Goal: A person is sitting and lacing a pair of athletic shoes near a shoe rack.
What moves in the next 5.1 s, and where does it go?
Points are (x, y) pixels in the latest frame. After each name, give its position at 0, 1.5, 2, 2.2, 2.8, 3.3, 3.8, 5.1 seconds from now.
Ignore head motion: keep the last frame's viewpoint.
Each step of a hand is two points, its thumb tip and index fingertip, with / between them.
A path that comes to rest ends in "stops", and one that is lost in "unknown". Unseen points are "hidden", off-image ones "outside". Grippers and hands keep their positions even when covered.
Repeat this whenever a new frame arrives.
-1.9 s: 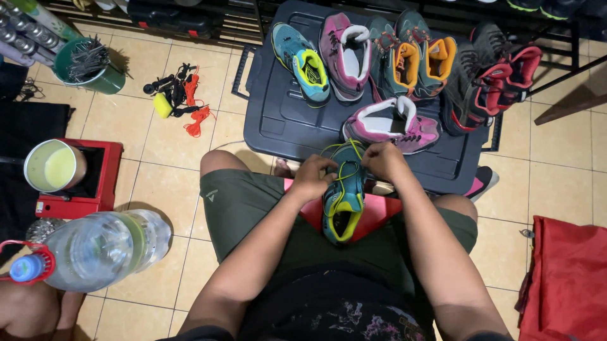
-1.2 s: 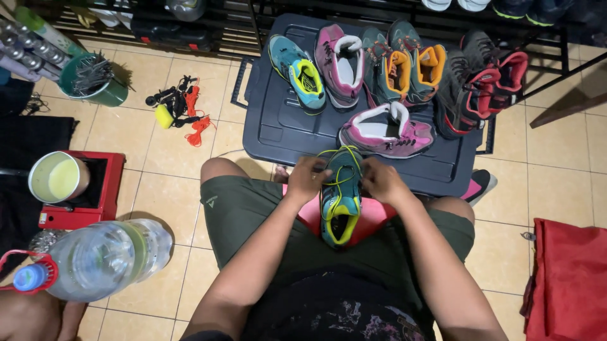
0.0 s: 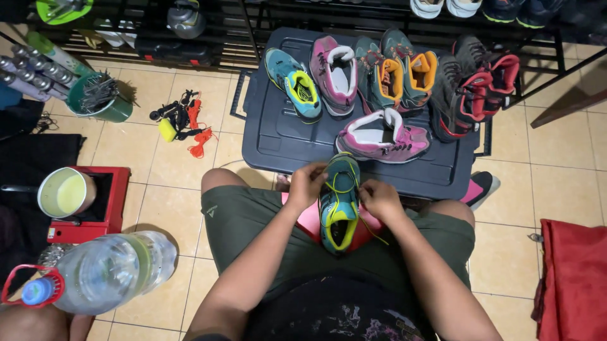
neon yellow shoelace: (340, 184) (355, 188) (357, 198) (358, 194) (339, 186) (339, 184) (340, 174) (301, 155)
left hand: (329, 175)/(331, 167) (334, 180)/(342, 173) (334, 189)/(342, 174) (334, 180)/(333, 171) (329, 228)/(326, 208) (324, 174)/(317, 162) (328, 162)/(323, 148) (334, 190)/(321, 179)
right hand: (360, 190)/(360, 187) (363, 205)/(364, 207) (365, 238)/(368, 239) (369, 236)/(368, 238) (350, 211)/(350, 205) (345, 212)/(348, 194) (368, 188)/(362, 180) (327, 170)/(325, 163)

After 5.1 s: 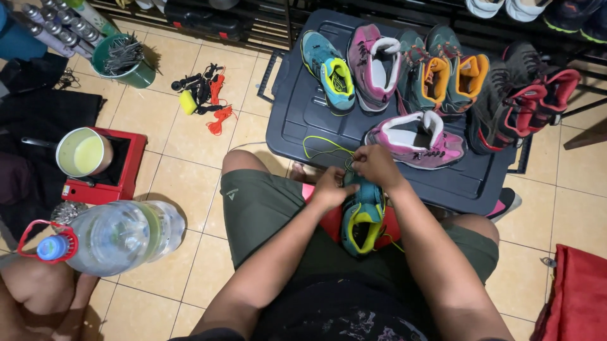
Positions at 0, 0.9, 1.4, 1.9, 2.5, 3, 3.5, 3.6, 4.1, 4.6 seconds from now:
neon yellow shoelace: (327, 147) (325, 144) (328, 143) (342, 157) (360, 191) (358, 190) (366, 177) stops
left hand: (358, 188)/(344, 174) (358, 188)/(345, 175) (352, 179)/(348, 178) (352, 202)/(350, 204) (349, 200)/(360, 186) (349, 254)/(352, 253) (359, 191)/(348, 192) (357, 190)/(349, 192) (343, 206)/(341, 201) (347, 203)/(348, 202)
right hand: (353, 166)/(352, 158) (352, 168)/(350, 167) (368, 166)/(368, 160) (381, 184)/(383, 184) (372, 270)/(372, 273) (389, 201)/(388, 193) (385, 199)/(384, 195) (384, 200)/(384, 197) (386, 204)/(386, 203) (393, 203)/(391, 201)

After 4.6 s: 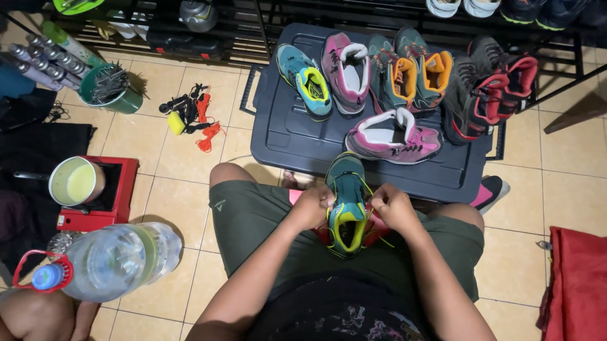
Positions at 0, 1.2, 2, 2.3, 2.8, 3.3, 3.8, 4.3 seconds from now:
neon yellow shoelace: (347, 177) (360, 200) (334, 172) (350, 180) (365, 191) (373, 182) (353, 180) (379, 179)
left hand: (330, 203)/(332, 202) (356, 184)/(347, 172) (246, 144)/(237, 135) (298, 161)/(295, 148) (365, 175)/(376, 167) (372, 177)/(375, 179) (334, 160)/(337, 161) (377, 175)/(382, 168)
right hand: (376, 199)/(374, 197) (360, 192)/(360, 201) (407, 194)/(402, 197) (365, 212)/(371, 206) (366, 210)/(371, 192) (399, 197)/(395, 188) (411, 193)/(406, 189) (379, 175)/(375, 171)

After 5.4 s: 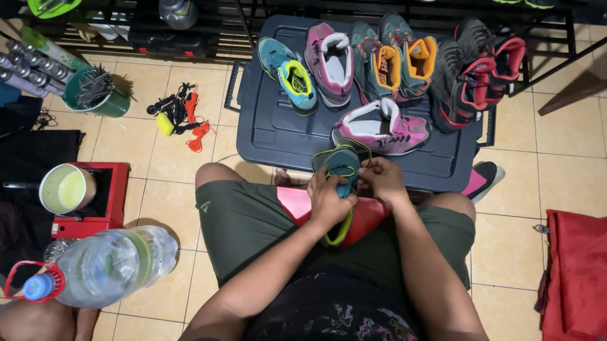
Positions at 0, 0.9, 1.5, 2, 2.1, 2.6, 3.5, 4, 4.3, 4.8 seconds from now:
neon yellow shoelace: (349, 167) (349, 168) (348, 170) (350, 169) (349, 169) (349, 170) (339, 175) (350, 210) (351, 205) (347, 202)
left hand: (353, 197)/(343, 185) (348, 198)/(347, 188) (348, 197)/(349, 188) (350, 196)/(348, 188) (351, 197)/(349, 187) (352, 197)/(348, 187) (380, 216)/(383, 215) (316, 179)/(327, 162) (329, 175)/(327, 173) (325, 176)/(324, 175)
right hand: (361, 170)/(362, 165) (359, 172)/(362, 166) (356, 179)/(358, 178) (356, 190)/(357, 176) (357, 190)/(358, 175) (355, 190)/(363, 174) (374, 219)/(355, 193) (376, 271)/(385, 271) (378, 212)/(380, 217) (356, 203)/(358, 203)

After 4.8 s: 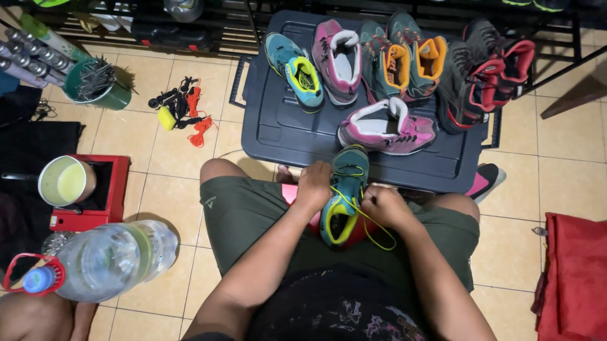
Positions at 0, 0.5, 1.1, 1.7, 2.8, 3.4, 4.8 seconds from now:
teal and yellow athletic shoe: (344, 195) (344, 194) (340, 197) (340, 197) (343, 199) (348, 199) (354, 204)
neon yellow shoelace: (351, 201) (348, 196) (337, 188) (347, 174) (332, 177) (331, 173) (343, 175)
left hand: (330, 174)/(329, 174) (322, 170)/(323, 164) (331, 143)/(334, 132) (303, 153)/(302, 145) (334, 186)/(329, 181) (340, 193)/(331, 181) (352, 200)/(340, 182)
right hand: (361, 203)/(362, 202) (367, 205)/(369, 206) (339, 184)/(337, 177) (429, 183)/(437, 192) (338, 176)/(334, 175) (344, 176)/(338, 174) (352, 193)/(351, 192)

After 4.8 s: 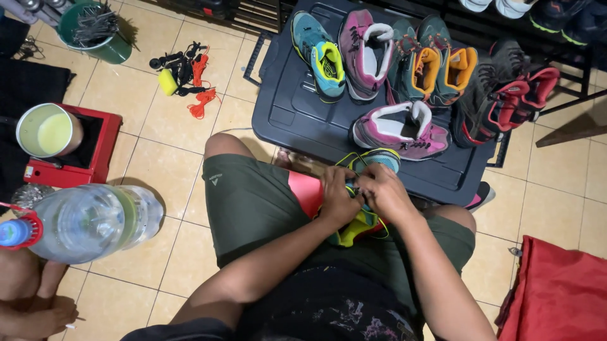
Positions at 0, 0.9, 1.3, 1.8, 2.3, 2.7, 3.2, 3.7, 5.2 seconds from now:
teal and yellow athletic shoe: (362, 201) (346, 189) (345, 189) (345, 189) (344, 189) (347, 193) stops
neon yellow shoelace: (355, 170) (384, 203) (354, 190) (344, 186) (342, 186) (343, 189) (342, 195) (355, 193) (360, 191)
left hand: (360, 196)/(352, 177) (342, 179)/(344, 173) (330, 192)/(335, 190) (318, 170)/(323, 162) (328, 177)/(329, 178) (323, 182)/(323, 183) (351, 175)/(353, 178) (359, 177)/(357, 178) (381, 179)/(392, 158)
right hand: (361, 190)/(361, 188) (585, 332)/(592, 331) (397, 209)/(399, 207) (364, 189)/(364, 181) (365, 192)/(365, 191) (368, 199)/(367, 199) (353, 197)/(358, 187) (358, 192)/(356, 202) (382, 170)/(378, 169)

